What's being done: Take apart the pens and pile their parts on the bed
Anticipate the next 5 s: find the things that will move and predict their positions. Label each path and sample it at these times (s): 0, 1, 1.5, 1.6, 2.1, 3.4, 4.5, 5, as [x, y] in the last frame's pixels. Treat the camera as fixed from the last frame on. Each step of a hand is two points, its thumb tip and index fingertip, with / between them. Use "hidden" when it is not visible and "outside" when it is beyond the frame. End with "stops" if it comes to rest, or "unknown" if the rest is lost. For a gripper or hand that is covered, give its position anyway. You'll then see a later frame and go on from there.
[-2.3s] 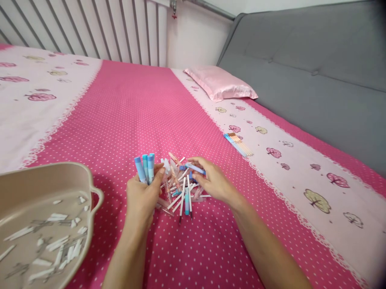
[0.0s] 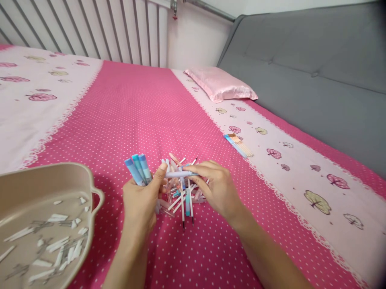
bunch of blue-capped pens: [139, 171] [144, 170] [135, 169] [133, 169] [119, 171] [176, 181] [131, 169] [139, 168]
lavender pen with teal cap: [180, 174] [182, 170] [175, 167] [172, 167] [154, 161] [154, 145] stops
lavender pen with blue cap: hidden hidden hidden hidden hidden [192, 172] [176, 174] [181, 173]
left hand: [167, 165]/[163, 175] [170, 165]/[169, 175] [162, 165]/[161, 177] [160, 164]/[159, 177] [151, 165]/[145, 163] [195, 188]/[196, 190] [164, 166]/[155, 176] [166, 166]/[160, 182]
right hand: [191, 176]/[181, 170] [198, 169]/[187, 165] [211, 161]/[202, 157] [212, 159]/[204, 154] [207, 164]/[202, 164] [186, 178]/[188, 180] [187, 180]/[178, 180] [198, 170]/[191, 168]

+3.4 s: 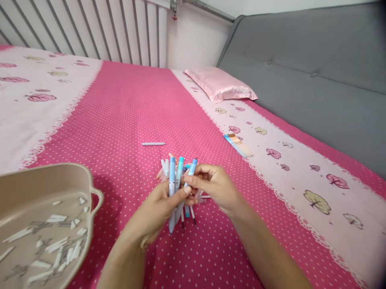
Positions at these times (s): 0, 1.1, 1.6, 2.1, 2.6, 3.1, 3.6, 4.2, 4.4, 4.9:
bunch of blue-capped pens: [176, 181] [131, 170] [139, 168] [137, 167] [138, 166] [136, 166] [135, 167] [180, 182] [168, 173] [142, 168]
lavender pen with blue cap: [191, 172] [175, 174] [180, 173] [180, 174] [178, 168] [169, 171] [151, 173] [138, 190] [138, 190] hidden
lavender pen with teal cap: hidden hidden hidden hidden hidden hidden hidden [188, 175] [196, 170] [175, 174]
left hand: [194, 188]/[195, 191] [164, 166]/[154, 176] [166, 166]/[160, 182] [166, 165]/[160, 172] [163, 166]/[163, 175] [159, 165]/[158, 176] [159, 170]/[151, 169] [199, 198]/[193, 210] [187, 181]/[191, 186] [167, 166]/[172, 165]
right hand: [185, 178]/[187, 181] [186, 180]/[178, 180] [198, 170]/[190, 169] [192, 175]/[186, 171] [199, 167]/[195, 163] [193, 173]/[190, 174] [194, 173]/[194, 170] [182, 187]/[179, 183] [192, 170]/[192, 173] [188, 181]/[185, 181]

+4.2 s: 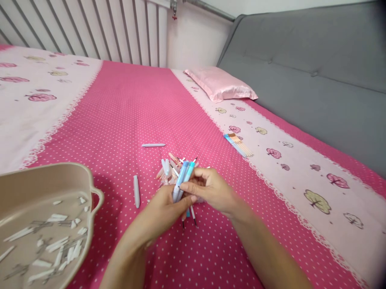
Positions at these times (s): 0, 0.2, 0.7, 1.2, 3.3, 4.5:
bunch of blue-capped pens: [180, 181] [168, 173] [142, 168] [139, 169] [128, 169] [176, 176]
lavender pen with teal cap: [188, 175] [196, 169] [175, 174] [176, 172] [150, 162] hidden
left hand: [199, 197]/[193, 210] [187, 180]/[191, 186] [167, 165]/[172, 164] [168, 165]/[170, 164] [145, 167]/[143, 169] [178, 177]/[175, 171]
right hand: [182, 186]/[179, 182] [192, 170]/[192, 173] [188, 181]/[185, 181] [188, 179]/[181, 189] [207, 165]/[204, 166] [196, 179]/[196, 178]

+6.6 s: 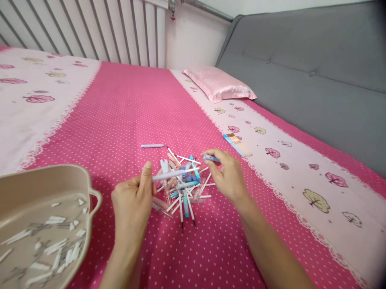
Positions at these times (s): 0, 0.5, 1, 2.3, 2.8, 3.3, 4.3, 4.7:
bunch of blue-capped pens: [168, 175] [158, 174] hidden hidden hidden hidden hidden hidden
bunch of peach and blue pens: [237, 144] [237, 144] [237, 144] [237, 144] [232, 141] [216, 142] [211, 131] [190, 155]
left hand: [152, 166]/[153, 194] [143, 166]/[145, 187] [161, 175]/[149, 189] [151, 178]/[146, 170] [151, 175]/[146, 169] [151, 177]/[146, 170] [150, 175]/[145, 167] [183, 184]/[183, 170]
right hand: [210, 160]/[202, 156] [200, 170]/[198, 173] [191, 175]/[184, 162] [185, 143]/[186, 142] [231, 150]/[240, 146] [226, 148]/[222, 145] [226, 108]/[216, 122] [205, 131]/[200, 139]

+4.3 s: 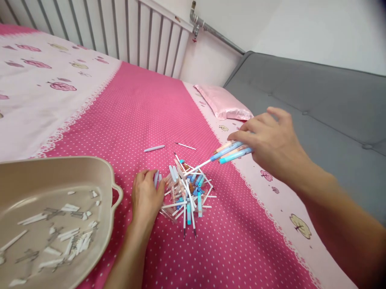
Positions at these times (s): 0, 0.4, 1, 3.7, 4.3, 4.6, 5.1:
bunch of peach and blue pens: [232, 151] [216, 168] [221, 157] [149, 190] [188, 179] [195, 180] [178, 179]
lavender pen with teal cap: hidden hidden hidden [169, 183] [188, 180] [194, 186] [193, 189]
left hand: [163, 177]/[157, 169] [196, 190]/[196, 178] [189, 189]/[192, 207] [169, 172]/[169, 174] [190, 174]/[188, 175] [190, 175]/[189, 167] [194, 181]/[193, 176]
right hand: [245, 135]/[233, 143] [226, 149]/[218, 154] [229, 140]/[224, 142] [197, 170]/[196, 171] [199, 188]/[193, 198] [202, 187]/[196, 201] [200, 192]/[192, 205]

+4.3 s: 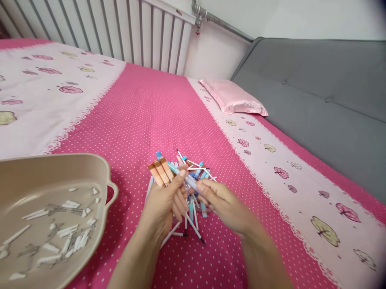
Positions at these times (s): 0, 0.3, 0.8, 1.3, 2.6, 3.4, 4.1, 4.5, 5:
bunch of peach and blue pens: [164, 175] [160, 175] [157, 175] [156, 173] [162, 171] [158, 174] [151, 171] [152, 171] [146, 171]
lavender pen with teal cap: [186, 177] [191, 184] [189, 186] [188, 182] hidden hidden hidden hidden hidden
peach pen with brown cap: hidden hidden hidden hidden hidden [188, 174] [181, 179] [180, 178] [197, 192]
left hand: [187, 171]/[186, 172] [186, 172]/[186, 163] [188, 178]/[190, 173] [189, 173]/[185, 176] [185, 167]/[184, 165] [181, 170]/[182, 168] [181, 170]/[182, 172] [181, 169]/[181, 172] [179, 168]/[177, 172]
right hand: [197, 186]/[192, 197] [201, 185]/[194, 200] [197, 191]/[188, 205] [186, 195]/[189, 185] [173, 210]/[179, 197] [194, 186]/[191, 195] [182, 201]/[189, 189] [188, 191]/[184, 190] [206, 188]/[204, 191]

